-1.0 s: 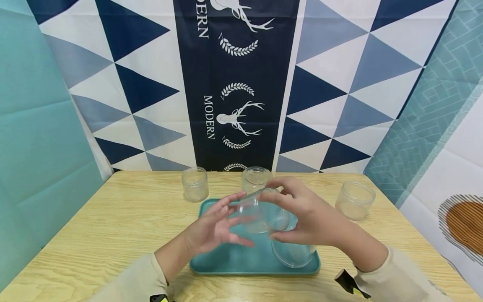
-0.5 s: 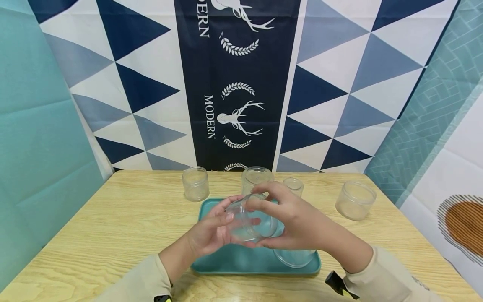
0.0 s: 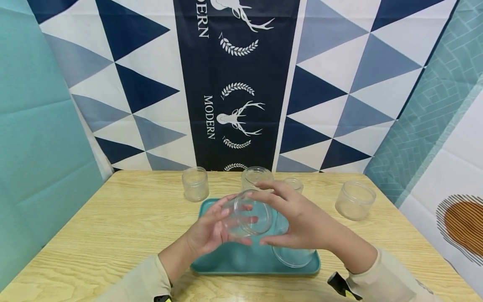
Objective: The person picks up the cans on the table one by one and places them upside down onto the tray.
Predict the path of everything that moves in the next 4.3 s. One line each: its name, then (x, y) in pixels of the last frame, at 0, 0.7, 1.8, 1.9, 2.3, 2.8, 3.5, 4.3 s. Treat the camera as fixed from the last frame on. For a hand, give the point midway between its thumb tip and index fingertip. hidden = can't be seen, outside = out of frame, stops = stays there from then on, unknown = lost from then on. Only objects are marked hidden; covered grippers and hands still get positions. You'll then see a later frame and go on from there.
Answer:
small clear plastic jar: (248, 214) (241, 210) (218, 206) (215, 205) (206, 204) (202, 205) (205, 204) (211, 201)
left hand: (246, 202) (241, 198) (217, 194) (214, 194) (206, 193) (203, 193) (209, 194) (216, 192)
right hand: (263, 220) (287, 202) (322, 190) (323, 192) (324, 197) (319, 207) (315, 211) (307, 214)

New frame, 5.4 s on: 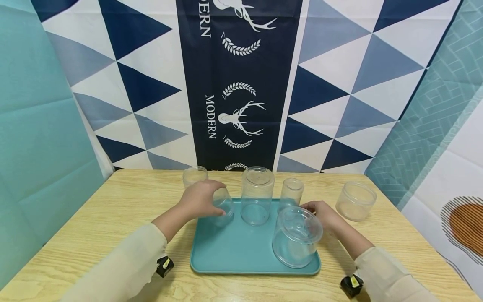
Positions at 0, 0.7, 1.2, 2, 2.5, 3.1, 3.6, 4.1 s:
left hand: (232, 200) (235, 205) (236, 204) (236, 195) (225, 191) (218, 192) (214, 195) (207, 194)
right hand: (309, 216) (309, 217) (310, 217) (311, 214) (323, 207) (328, 193) (324, 197) (311, 204)

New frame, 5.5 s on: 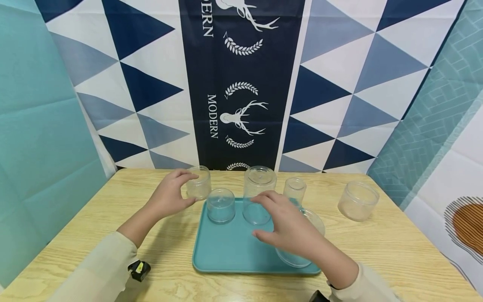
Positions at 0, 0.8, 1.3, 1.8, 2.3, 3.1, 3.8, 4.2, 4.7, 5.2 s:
tall clear plastic jar: (198, 183) (198, 183) (198, 183) (199, 183) (199, 183) (197, 183) (198, 181) (201, 181) (208, 187) (218, 191)
left hand: (204, 188) (207, 183) (211, 179) (213, 178) (211, 178) (208, 178) (206, 177) (210, 182) (216, 189) (225, 192)
right hand: (260, 216) (237, 218) (230, 210) (227, 206) (224, 202) (227, 203) (230, 204) (232, 204) (241, 201) (253, 199)

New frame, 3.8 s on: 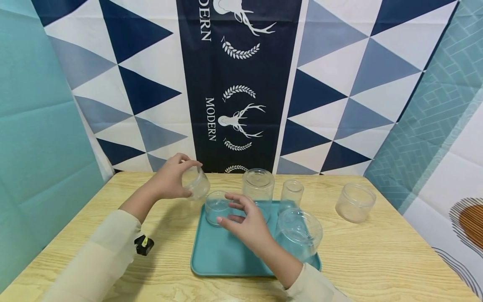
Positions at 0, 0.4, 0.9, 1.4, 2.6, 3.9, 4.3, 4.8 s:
tall clear plastic jar: (196, 184) (199, 184) (206, 190) (216, 193) (239, 204) (274, 203) (284, 201) (289, 202)
left hand: (204, 180) (208, 184) (214, 191) (223, 194) (239, 207) (230, 217) (221, 219) (209, 228)
right hand: (228, 206) (230, 206) (239, 203) (250, 201) (259, 207) (294, 203) (305, 196) (306, 191)

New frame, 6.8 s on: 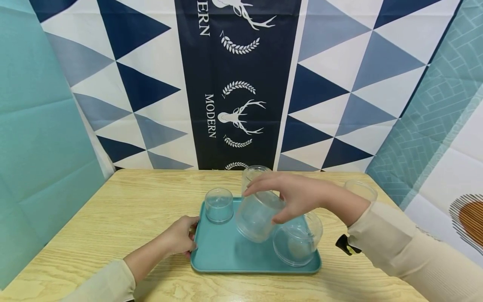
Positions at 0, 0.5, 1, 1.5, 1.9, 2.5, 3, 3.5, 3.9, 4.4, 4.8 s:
tall clear plastic jar: (260, 215) (254, 226) (251, 236) stops
left hand: (207, 234) (207, 234) (208, 234) (207, 234) (207, 234) (207, 234) (211, 221) (228, 212) (243, 213) (260, 215) (265, 211)
right hand: (266, 209) (259, 221) (254, 234) (252, 240) (252, 243) (255, 239) (256, 225) (264, 215) (277, 210) (296, 206) (315, 199)

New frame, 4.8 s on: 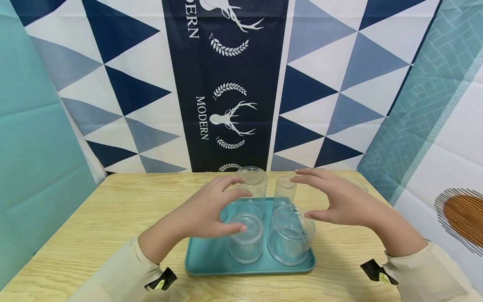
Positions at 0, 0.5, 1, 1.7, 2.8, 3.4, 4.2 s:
short wide clear plastic jar: (348, 197) (348, 197) (348, 197) (348, 197) (347, 197) (340, 198) (332, 193)
left hand: (257, 211) (266, 212) (273, 213) (285, 214) (302, 215) (307, 211) (305, 196)
right hand: (306, 198) (327, 192) (339, 187) (346, 191) (348, 191) (344, 192) (342, 190)

